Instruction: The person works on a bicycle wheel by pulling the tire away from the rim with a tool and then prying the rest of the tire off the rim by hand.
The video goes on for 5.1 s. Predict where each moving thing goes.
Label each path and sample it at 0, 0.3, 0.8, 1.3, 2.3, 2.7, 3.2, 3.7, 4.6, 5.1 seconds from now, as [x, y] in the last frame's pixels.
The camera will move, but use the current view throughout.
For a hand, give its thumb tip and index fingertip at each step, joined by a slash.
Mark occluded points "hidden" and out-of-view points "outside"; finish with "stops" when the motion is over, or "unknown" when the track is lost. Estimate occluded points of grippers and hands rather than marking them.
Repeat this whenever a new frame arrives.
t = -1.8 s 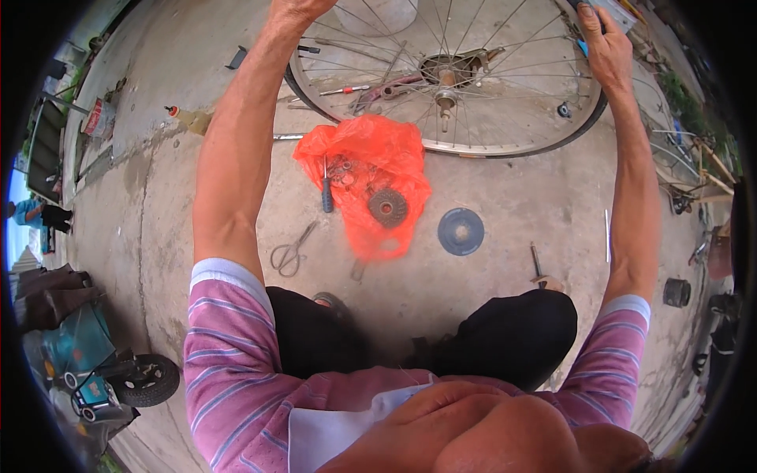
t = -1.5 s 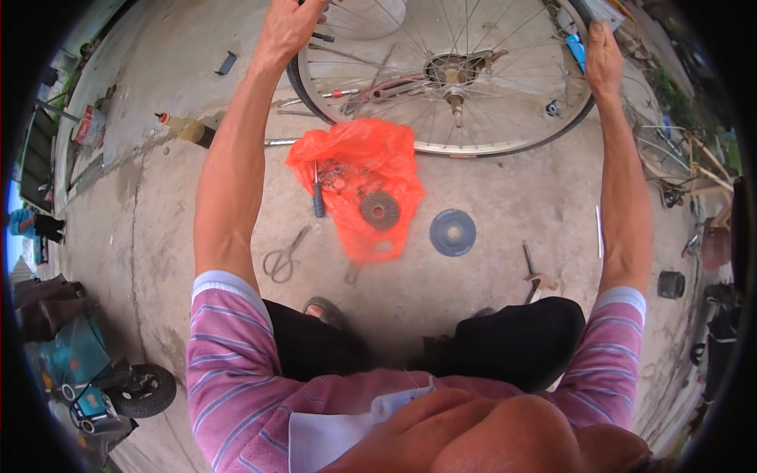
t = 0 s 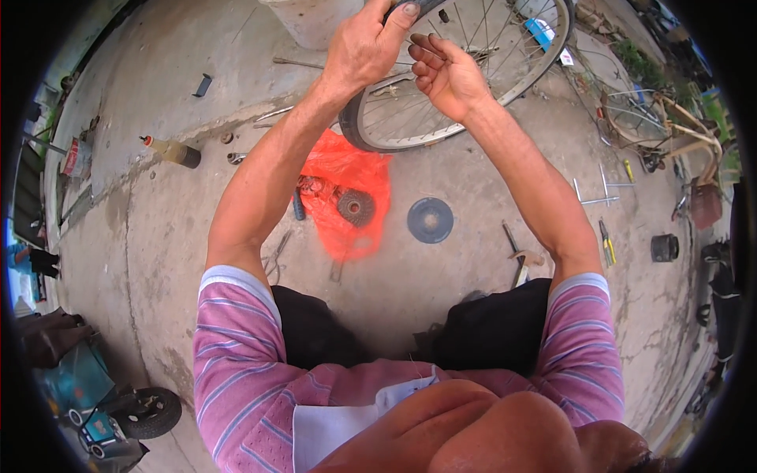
bicycle wheel with black tire: [459, 53] [462, 53] [446, 64] [437, 90] [443, 85] [444, 87] [464, 69] [472, 85] hidden hidden
left hand: [408, 7]/[388, 20] [407, 8]/[394, 22] [401, 6]/[389, 21] [416, 10]/[407, 12] [430, 24]/[409, 28] [432, 21]/[413, 26] [402, 19]/[390, 23] [401, 17]/[388, 21] unknown
right hand: [432, 37]/[412, 38] [424, 37]/[406, 38] [457, 21]/[448, 25] [456, 28]/[457, 19] [459, 27]/[464, 18] [461, 29]/[469, 20] [451, 31]/[450, 22] [444, 34]/[453, 26] [350, 188]/[343, 178] [340, 199]/[329, 194]

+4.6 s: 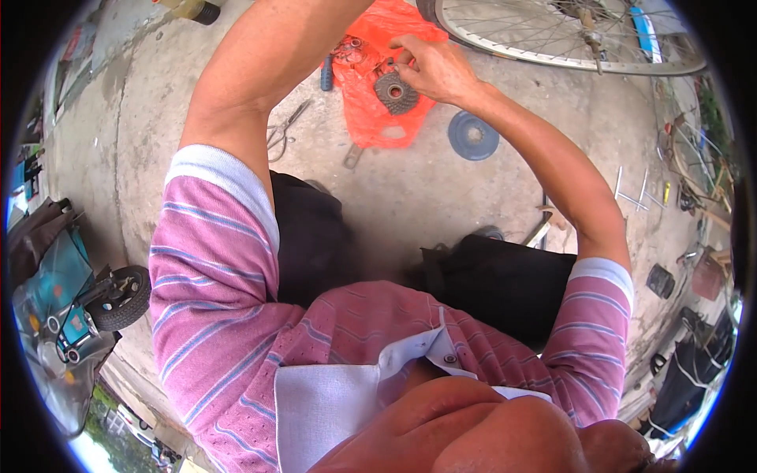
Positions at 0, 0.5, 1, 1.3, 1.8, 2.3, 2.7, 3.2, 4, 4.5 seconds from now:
bicycle wheel with black tire: hidden hidden hidden [619, 21] [602, 9] stops
right hand: [405, 69]/[399, 56] [382, 78]/[370, 69] [374, 82]/[368, 79] [365, 78]/[366, 76] [423, 32]/[412, 17] outside [651, 8]/[646, 7] [658, 19]/[651, 14] [642, 11]/[635, 5] [631, 10]/[622, 2]

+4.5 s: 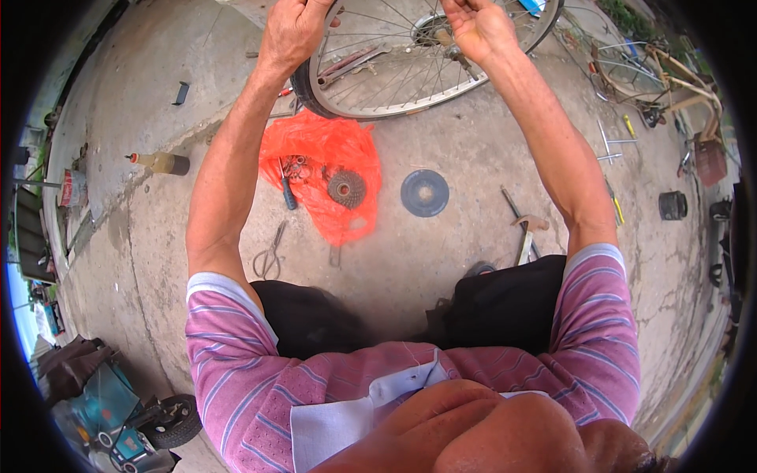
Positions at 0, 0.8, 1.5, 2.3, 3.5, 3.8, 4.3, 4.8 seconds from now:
bicycle wheel with black tire: [426, 33] [390, 61] [368, 80] [374, 69] [408, 41] [416, 44] [419, 50] [418, 51]

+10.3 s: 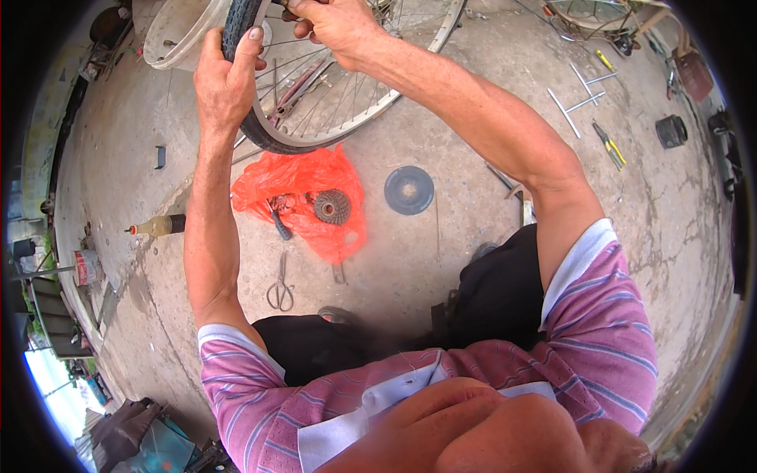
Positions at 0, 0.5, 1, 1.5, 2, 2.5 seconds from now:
left hand: [258, 30]/[245, 37] [256, 32]/[246, 40] [259, 30]/[246, 39] [257, 30]/[246, 40] [246, 31]/[247, 37] [239, 33]/[247, 35]

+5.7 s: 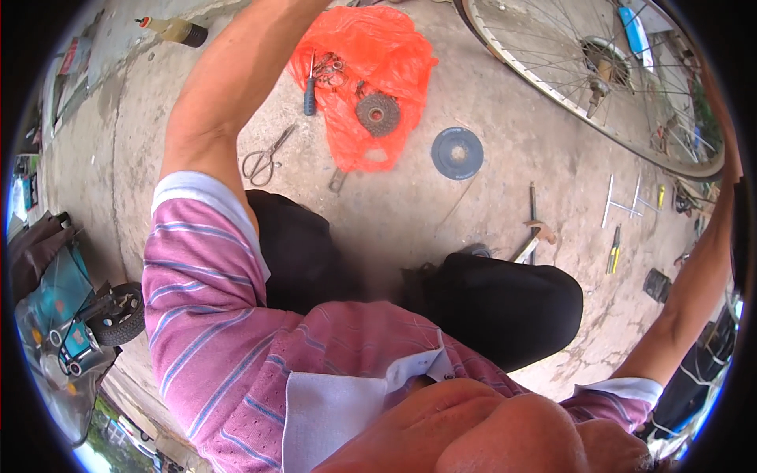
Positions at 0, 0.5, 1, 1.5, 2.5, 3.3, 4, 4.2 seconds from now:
bicycle wheel with black tire: hidden hidden [624, 42] [676, 73] [679, 80] [645, 65] [633, 69] [637, 74]
screwdriver with dark blue handle: [310, 89] [314, 89] [289, 135] outside hidden [662, 31] [306, 37] hidden
left hand: outside [313, 95]/[298, 98] [290, 139]/[291, 140] outside unknown

